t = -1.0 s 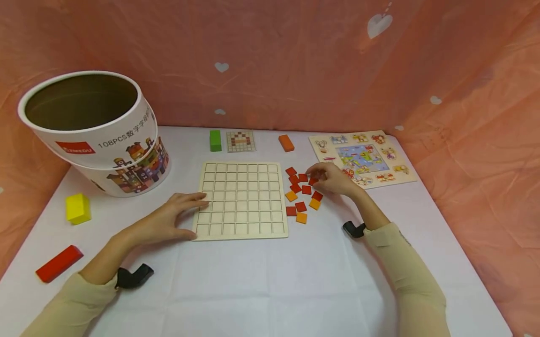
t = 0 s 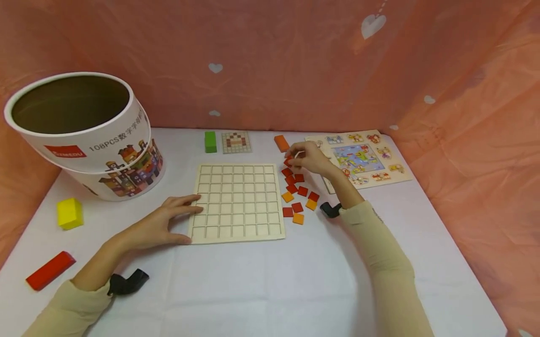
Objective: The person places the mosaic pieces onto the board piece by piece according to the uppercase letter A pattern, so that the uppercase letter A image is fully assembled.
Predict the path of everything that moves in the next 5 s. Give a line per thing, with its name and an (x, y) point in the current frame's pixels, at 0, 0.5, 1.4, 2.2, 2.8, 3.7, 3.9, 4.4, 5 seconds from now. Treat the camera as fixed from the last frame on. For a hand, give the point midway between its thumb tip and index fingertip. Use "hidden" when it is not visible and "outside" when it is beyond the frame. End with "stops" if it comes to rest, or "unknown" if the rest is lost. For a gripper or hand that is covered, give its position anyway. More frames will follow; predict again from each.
red square tile: (289, 162) (239, 165) stops
red square tile: (287, 172) (287, 172) (287, 172) (287, 172) (243, 169) (228, 176) stops
right hand: (283, 162) (234, 163) (246, 162) (281, 173) (240, 166) (224, 174) (223, 188) (238, 179) (294, 176)

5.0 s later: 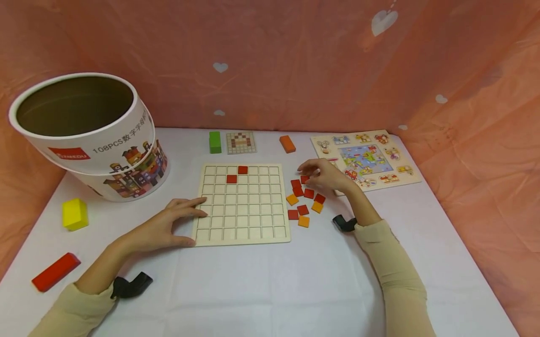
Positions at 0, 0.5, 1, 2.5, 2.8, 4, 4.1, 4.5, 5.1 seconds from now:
red square tile: (305, 179) (304, 180) (263, 175) (253, 179) stops
red square tile: (295, 183) (295, 183) (295, 183) (294, 184) (296, 185) (224, 188) (225, 188) (223, 188) (219, 189)
right hand: (299, 177) (297, 180) (259, 172) (291, 182) (290, 185) (217, 181) (218, 179) (218, 207) (247, 189)

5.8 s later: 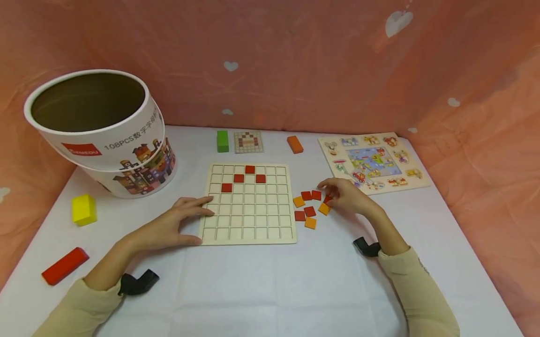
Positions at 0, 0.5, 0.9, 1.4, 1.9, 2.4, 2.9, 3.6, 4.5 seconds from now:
red square tile: (327, 198) (293, 180) (240, 196) (229, 198) stops
red square tile: (316, 195) (316, 195) (316, 195) (316, 195) (316, 195) (316, 194) (316, 194) (286, 190) (225, 208)
right hand: (319, 196) (289, 182) (237, 192) (225, 203) (223, 215) (264, 192) (307, 192) (277, 193) (225, 219)

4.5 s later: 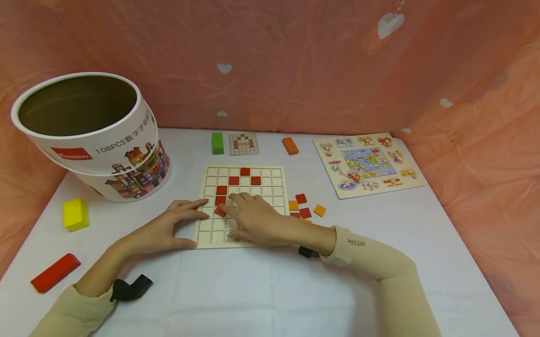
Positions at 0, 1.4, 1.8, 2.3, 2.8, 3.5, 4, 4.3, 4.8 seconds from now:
red square tile: (301, 198) (301, 198) (301, 200) (291, 188) (269, 189) stops
right hand: (220, 222) (288, 192) (295, 200) (285, 191) (264, 187) (269, 187) (277, 204) (272, 205) (298, 210)

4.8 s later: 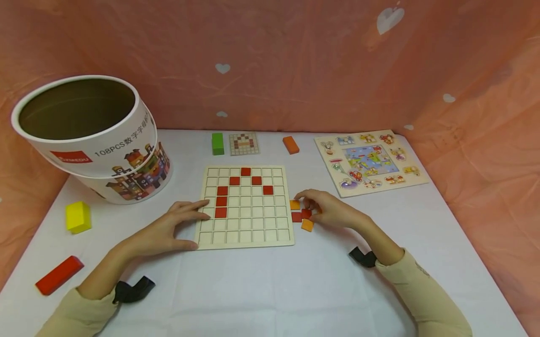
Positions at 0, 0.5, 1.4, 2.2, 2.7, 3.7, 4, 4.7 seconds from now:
red square tile: (306, 213) (304, 208) (269, 199) stops
red square tile: (296, 217) (296, 217) (296, 217) (297, 217) (289, 201) (270, 211) stops
right hand: (299, 210) (297, 208) (265, 195) (288, 220) (283, 207) (266, 230) (269, 228) (316, 207)

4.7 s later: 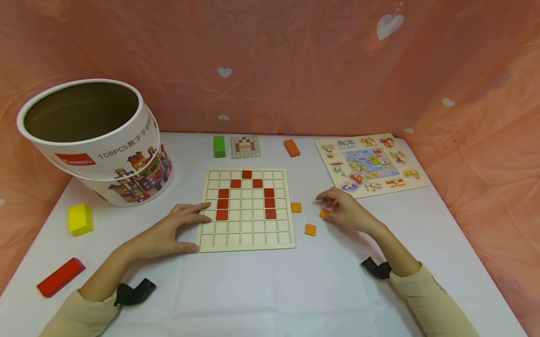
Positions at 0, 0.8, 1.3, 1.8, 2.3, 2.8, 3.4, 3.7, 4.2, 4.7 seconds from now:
orange square tile: (324, 213) (289, 196) (235, 201) stops
orange square tile: (296, 207) (296, 207) (296, 207) (296, 207) (296, 207) (296, 207) (283, 196) (251, 200) (246, 203) (247, 203)
right hand: (317, 210) (282, 199) (233, 198) (229, 199) (277, 198) (289, 205) (276, 197) (247, 198) (241, 200) (292, 212)

